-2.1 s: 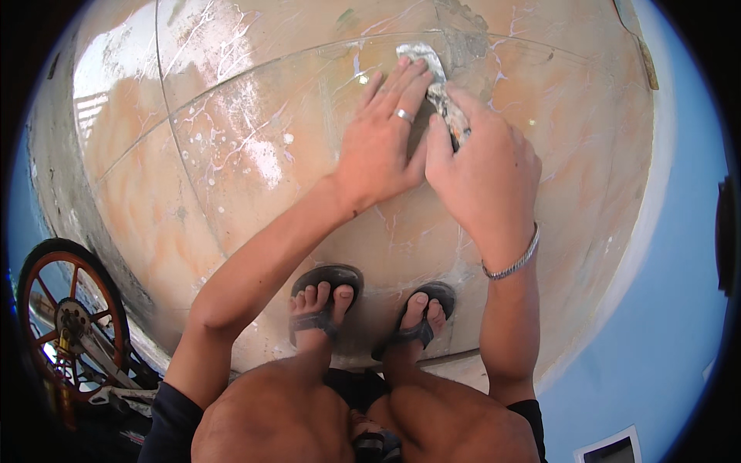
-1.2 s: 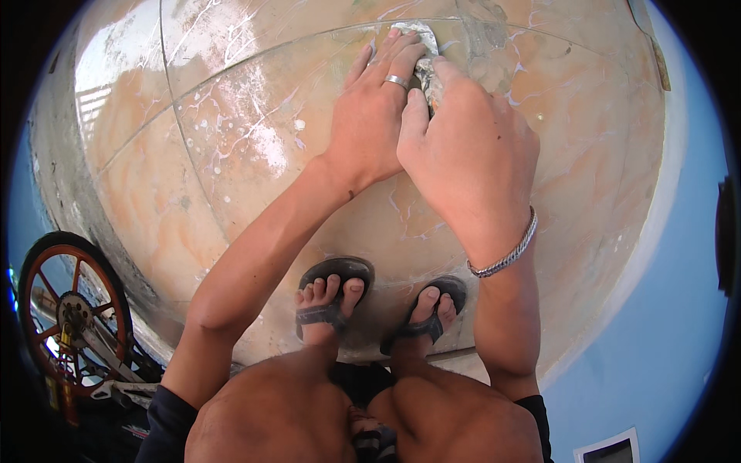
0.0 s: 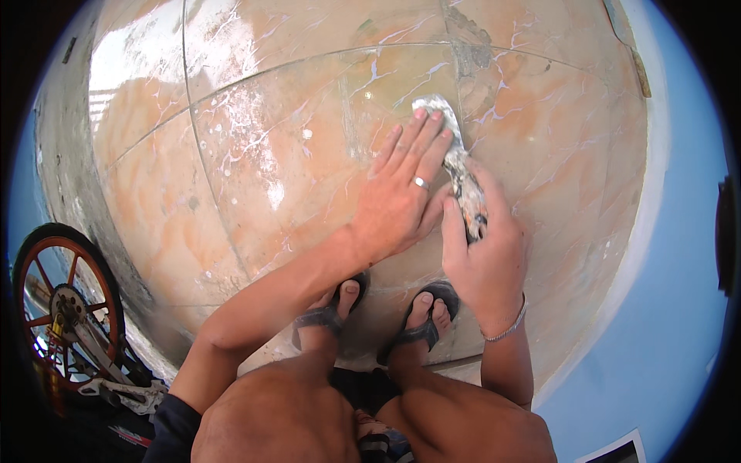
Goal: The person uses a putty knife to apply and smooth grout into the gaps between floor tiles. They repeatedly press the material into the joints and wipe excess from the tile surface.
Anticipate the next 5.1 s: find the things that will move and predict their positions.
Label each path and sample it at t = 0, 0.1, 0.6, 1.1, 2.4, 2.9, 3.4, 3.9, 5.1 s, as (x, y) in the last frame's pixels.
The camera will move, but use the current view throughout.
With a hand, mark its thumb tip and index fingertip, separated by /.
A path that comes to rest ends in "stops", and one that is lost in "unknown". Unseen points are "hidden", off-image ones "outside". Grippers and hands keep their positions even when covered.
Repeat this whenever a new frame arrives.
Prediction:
grout-covered putty knife with dark handle: (455, 162) (462, 213) (454, 146) (466, 180) (478, 239) (456, 248) (458, 236) (445, 186) (426, 141)
left hand: (441, 190)/(446, 134) (446, 230)/(456, 180) (445, 162)/(448, 124) (451, 189)/(462, 157) (464, 251)/(474, 226) (446, 251)/(460, 219) (439, 242)/(453, 214) (433, 187)/(447, 158) (411, 151)/(421, 123)
right hand: (449, 201)/(468, 157) (458, 257)/(473, 219) (453, 179)/(463, 153) (462, 211)/(471, 180) (472, 281)/(489, 245) (453, 265)/(465, 241) (452, 261)/(467, 236) (443, 208)/(454, 182) (416, 168)/(438, 148)

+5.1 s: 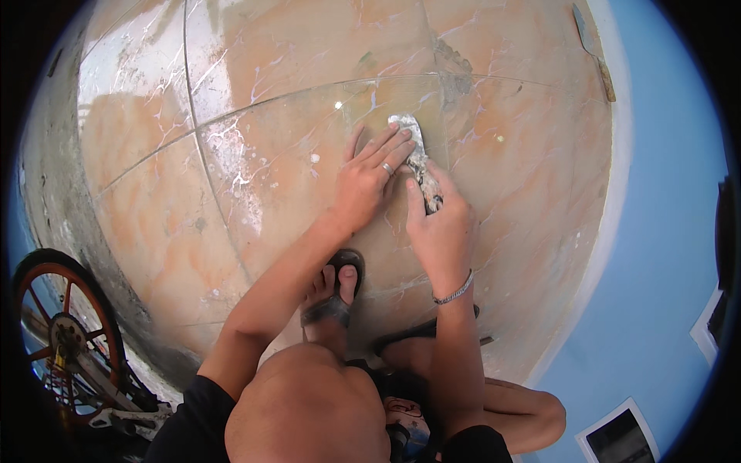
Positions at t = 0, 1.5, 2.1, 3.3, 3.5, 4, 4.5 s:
grout-covered putty knife with dark handle: (418, 161) (445, 187) (443, 162) (623, 411) (582, 357) (404, 291) (424, 293)
left hand: (403, 170)/(413, 145) (422, 203)/(428, 171) (384, 208)/(396, 196) (428, 109)/(421, 73) (223, 114)/(204, 96) (210, 264)/(200, 241) (342, 64)/(357, 26)
right hand: (412, 186)/(428, 167) (454, 219)/(464, 198) (442, 176)/(448, 147) (597, 443)/(607, 423) (581, 385)/(580, 362) (414, 326)/(396, 311) (419, 333)/(414, 307)

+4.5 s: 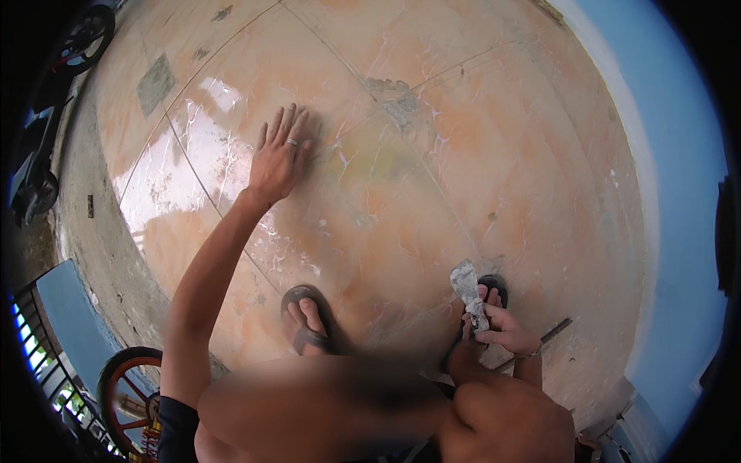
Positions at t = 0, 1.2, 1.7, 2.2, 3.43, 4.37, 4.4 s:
grout-covered putty knife with dark handle: (472, 301) hidden (367, 202) (361, 185) (555, 238) (654, 361) (653, 342)
left hand: (309, 141)/(304, 107) (230, 228)/(207, 193) (354, 225)/(342, 185) (363, 204)/(356, 168) (201, 209)/(257, 175) (196, 230)/(233, 207) (197, 229)/(233, 208)
right hand: (478, 340)/(467, 317) (296, 409)/(281, 377) (369, 227)/(372, 198) (363, 208)/(365, 186) (556, 304)/(510, 288) (618, 387)/(607, 436) (614, 364)/(607, 409)

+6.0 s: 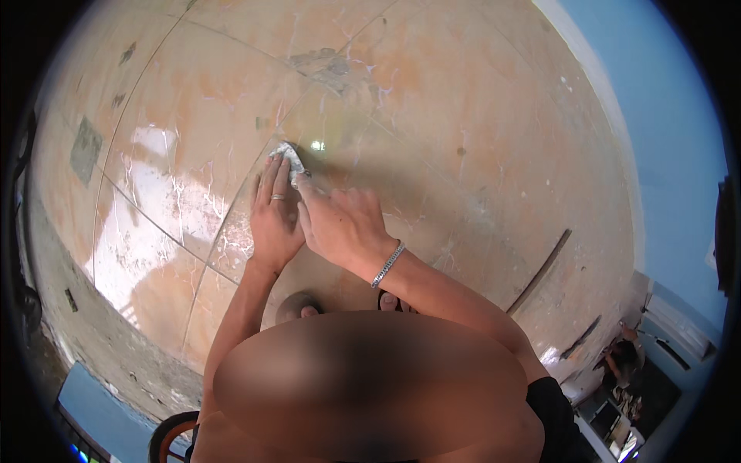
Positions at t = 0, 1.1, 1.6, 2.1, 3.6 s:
grout-covered putty knife with dark handle: (299, 176) (496, 260) (539, 287) (497, 266) (390, 259)
left hand: (303, 204)/(286, 162) (306, 113)/(287, 82) (384, 143)/(375, 108) (443, 288)/(465, 269) (376, 289)/(358, 291)
right hand: (306, 206)/(304, 177) (499, 292)/(501, 275) (542, 309)/(534, 293) (498, 288)/(507, 270) (361, 291)/(364, 274)

